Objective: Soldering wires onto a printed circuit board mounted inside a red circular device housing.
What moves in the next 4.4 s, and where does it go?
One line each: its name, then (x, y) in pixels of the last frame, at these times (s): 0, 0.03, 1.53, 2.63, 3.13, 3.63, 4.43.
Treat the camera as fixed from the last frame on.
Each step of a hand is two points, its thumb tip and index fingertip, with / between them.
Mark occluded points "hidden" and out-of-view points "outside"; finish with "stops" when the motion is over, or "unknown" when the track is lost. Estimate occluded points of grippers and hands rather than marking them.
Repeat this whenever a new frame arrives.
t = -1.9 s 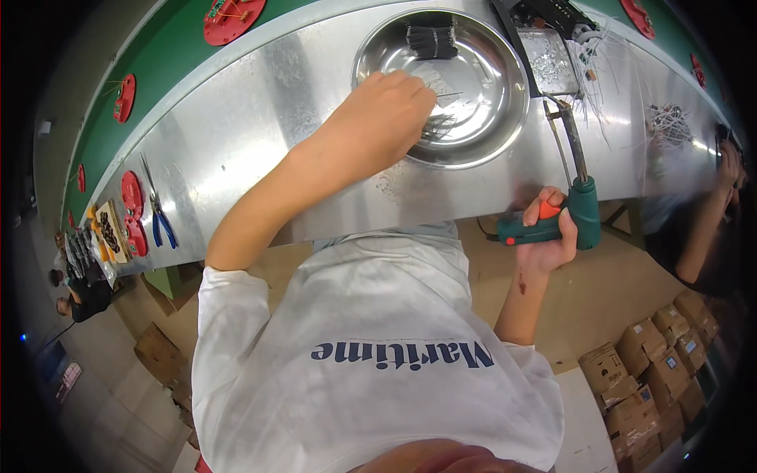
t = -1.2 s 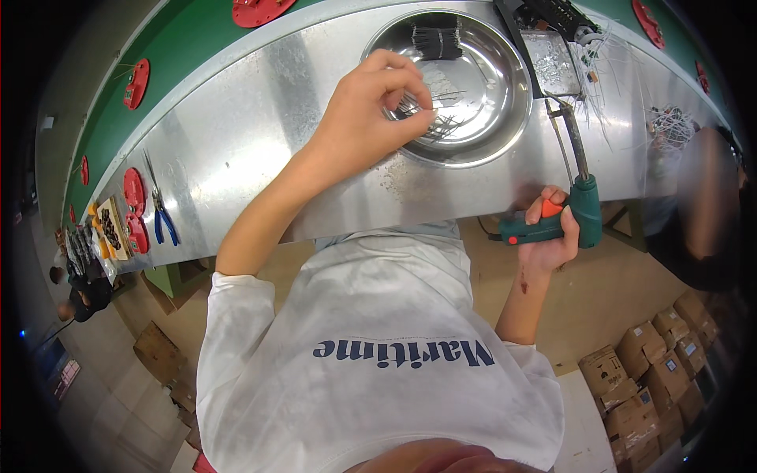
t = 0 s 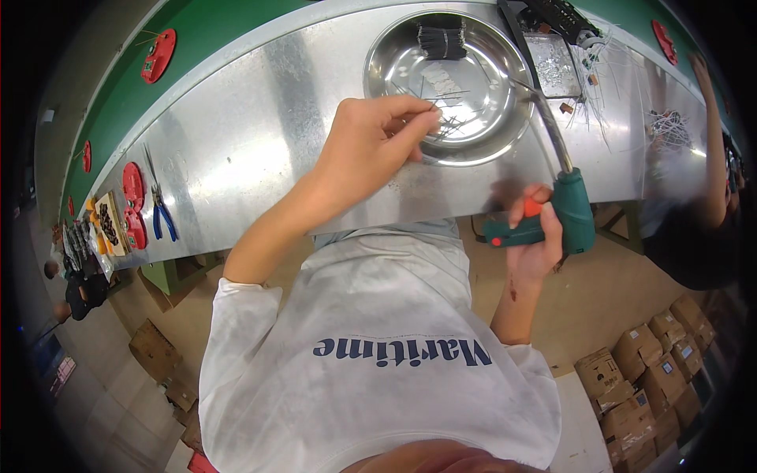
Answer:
green soldering gun: (570, 209) (566, 208) (478, 143) (548, 168) (533, 180) (498, 184) (398, 157)
red round housing with circuit board: (159, 56) (159, 56) hidden outside (310, 145) (313, 184) (319, 177)
short black wire: (435, 109) (440, 115) (403, 179) hidden hidden hidden hidden
left hand: (434, 118)/(433, 116) (434, 122)/(433, 120) (396, 191)/(398, 190) outside/(215, 8) (300, 135)/(318, 94) (289, 210)/(284, 183) (340, 215)/(344, 207)
right hand: (554, 209)/(542, 192) (547, 208)/(536, 190) (417, 179)/(430, 139) (491, 175)/(514, 148) (477, 196)/(497, 161) (447, 210)/(462, 172) (359, 200)/(364, 165)

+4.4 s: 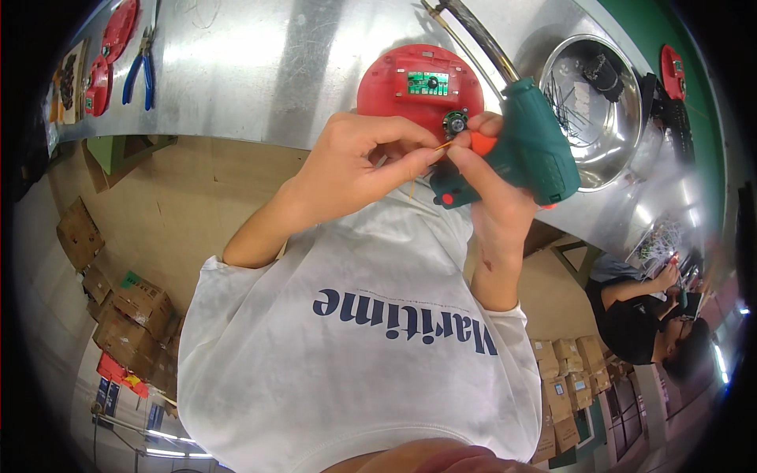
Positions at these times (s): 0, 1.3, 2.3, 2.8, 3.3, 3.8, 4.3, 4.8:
green soldering gun: (532, 142) (531, 137) (552, 211) (549, 211) (546, 215) (565, 231) (580, 247) (576, 241)
red round housing with circuit board: (420, 101) (420, 101) (420, 98) (421, 98) (421, 96) (426, 95) (441, 98) outside
left hand: (424, 155)/(431, 149) (437, 155)/(447, 145) (419, 111)/(420, 105) (419, 107)/(419, 102) (418, 106)/(419, 100) (415, 104)/(414, 100) (396, 90)/(410, 59) outside
right hand: (459, 153)/(487, 123) (474, 150)/(486, 120) (510, 209)/(509, 185) (510, 211)/(514, 183) (498, 213)/(504, 198) (542, 239)/(539, 208) (563, 248)/(561, 226) (560, 240)/(556, 222)

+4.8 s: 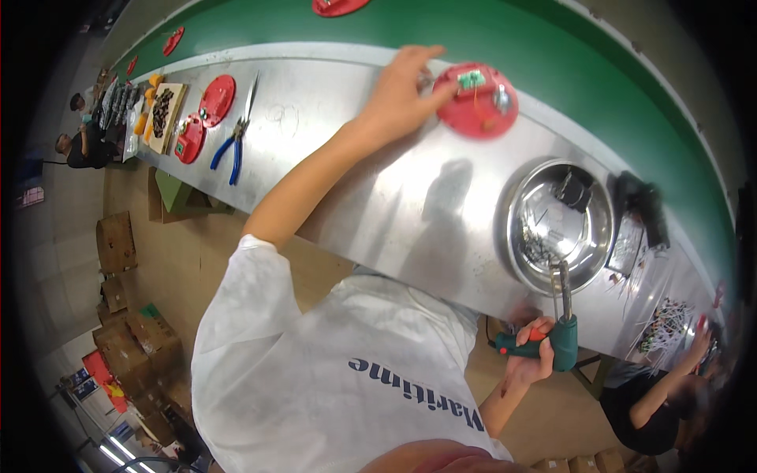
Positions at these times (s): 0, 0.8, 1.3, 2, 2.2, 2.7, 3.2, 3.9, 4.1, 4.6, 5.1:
green soldering gun: (562, 342) (562, 339) (560, 341) (560, 343) (553, 336) (526, 287) (541, 302) (487, 282) (485, 283) (492, 268) (487, 260)
red round housing with circuit board: (475, 101) (558, 155) stops
red round housing with circuit board: (339, 5) outside (439, 157) stops
short black wire: hidden (457, 47) (457, 47) (503, 53) (501, 106) (468, 285) hidden hidden hidden hidden hidden
left hand: (451, 91)/(441, 63) outside (427, 144)/(459, 124) (490, 65)/(494, 50) (444, 162)/(451, 148) (452, 286)/(461, 281) (439, 175)/(438, 165) (412, 285)/(419, 280) (412, 287)/(420, 280) (419, 283)/(425, 275) (423, 284)/(423, 278)
right hand: (546, 343)/(544, 327) (547, 336)/(545, 323) (546, 337)/(545, 322) (546, 342)/(543, 326) (531, 334)/(534, 314) (475, 288)/(500, 266) (488, 299)/(518, 281) (431, 288)/(452, 266) (429, 286)/(448, 268) (436, 280)/(455, 257) (444, 272)/(452, 253)

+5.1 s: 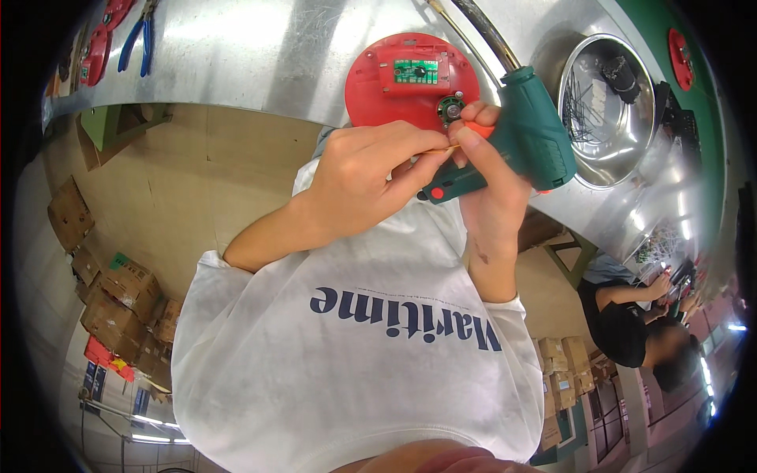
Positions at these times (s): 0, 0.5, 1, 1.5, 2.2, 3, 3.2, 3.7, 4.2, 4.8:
green soldering gun: (532, 130) (545, 143) (561, 213) (558, 213) (574, 219) (587, 246) (586, 243) (578, 241) stops
red round housing with circuit board: (412, 89) (418, 94) (425, 93) (427, 95) (425, 97) (413, 96) (425, 68) hidden hidden hidden
red round housing with circuit board: hidden hidden hidden hidden hidden hidden hidden hidden (450, 1) (450, 31)
left hand: (437, 154)/(440, 146) (417, 121)/(420, 111) (421, 98)/(423, 91) (422, 96)/(420, 93) (419, 94)/(416, 94) (403, 88)/(426, 50) (418, 40)/outside unknown
right hand: (469, 138)/(481, 114) (494, 141)/(500, 118) (517, 205)/(516, 196) (515, 212)/(514, 190) (547, 227)/(540, 195) (571, 244)/(570, 223) (570, 239)/(567, 222) (567, 236)/(562, 219) stops

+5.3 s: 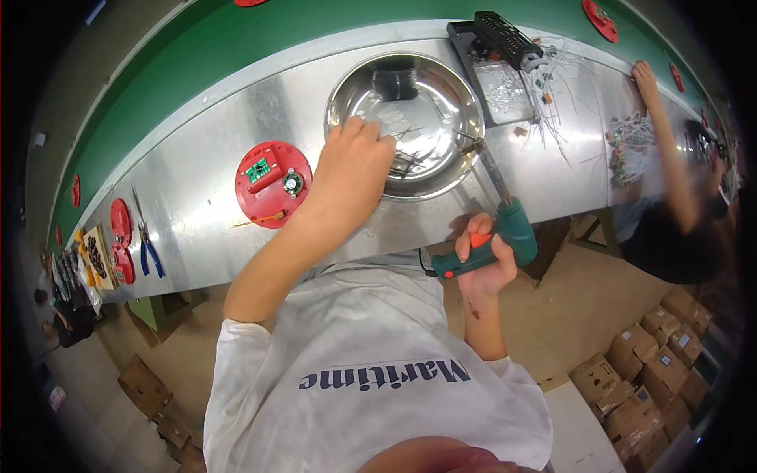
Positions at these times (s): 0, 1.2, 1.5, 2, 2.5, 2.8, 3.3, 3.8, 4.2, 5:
green soldering gun: (511, 232) (508, 228) (469, 215) (439, 210) (406, 211) (355, 215) (332, 210) (342, 206) (341, 207) (354, 199)
short black wire: hidden (422, 208) (394, 249) hidden hidden hidden hidden hidden hidden hidden
left hand: (375, 160)/(380, 152) (397, 217)/(397, 209) (381, 262)/(374, 253) (347, 270)/(338, 257) (283, 224)/(289, 215) (294, 252)/(298, 237) (301, 262)/(304, 254) (297, 264)/(300, 257) (303, 262)/(307, 257) (286, 257)/(285, 247)
right hand: (499, 239)/(483, 226) (490, 236)/(479, 223) (407, 242)/(427, 203) (389, 240)/(402, 206) (363, 251)/(370, 209) (324, 253)/(325, 222) (309, 247)/(307, 218) (319, 253)/(314, 216) (317, 254)/(310, 220) (322, 242)/(323, 211)

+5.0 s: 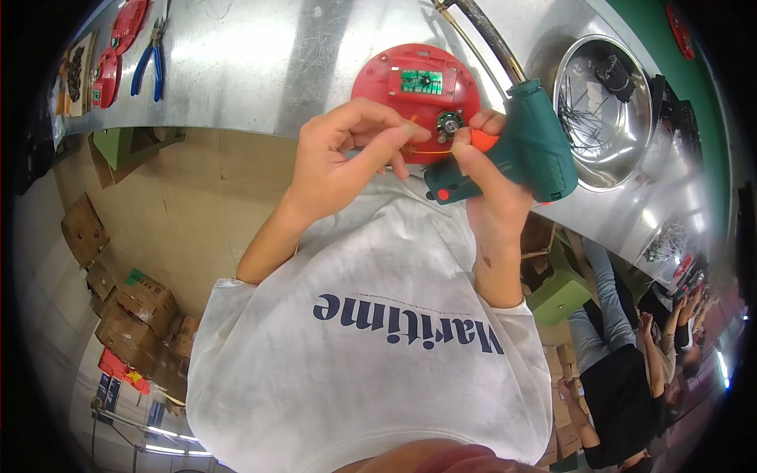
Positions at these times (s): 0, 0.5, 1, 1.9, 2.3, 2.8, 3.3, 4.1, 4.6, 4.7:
green soldering gun: (537, 141) (532, 137) (524, 138) (552, 208) (549, 210) (545, 206) (589, 249) (594, 242) (588, 238) (586, 243)
red round housing with circuit board: (415, 102) (415, 102) (415, 102) (423, 101) (424, 102) (424, 101) (421, 106) (428, 65) hidden hidden
left hand: (407, 144)/(412, 132) (429, 159)/(435, 148) (430, 155)/(439, 143) (417, 106)/(414, 103) (417, 106)/(414, 103) (415, 103)/(411, 101) (416, 106)/(412, 104) (427, 38)/(420, 4) unknown
right hand: (457, 152)/(485, 121) (460, 153)/(479, 120) (461, 148)/(474, 122) (510, 209)/(506, 195) (509, 205)/(505, 197) (508, 206)/(502, 195) (570, 250)/(575, 217) (581, 238)/(575, 222) stops

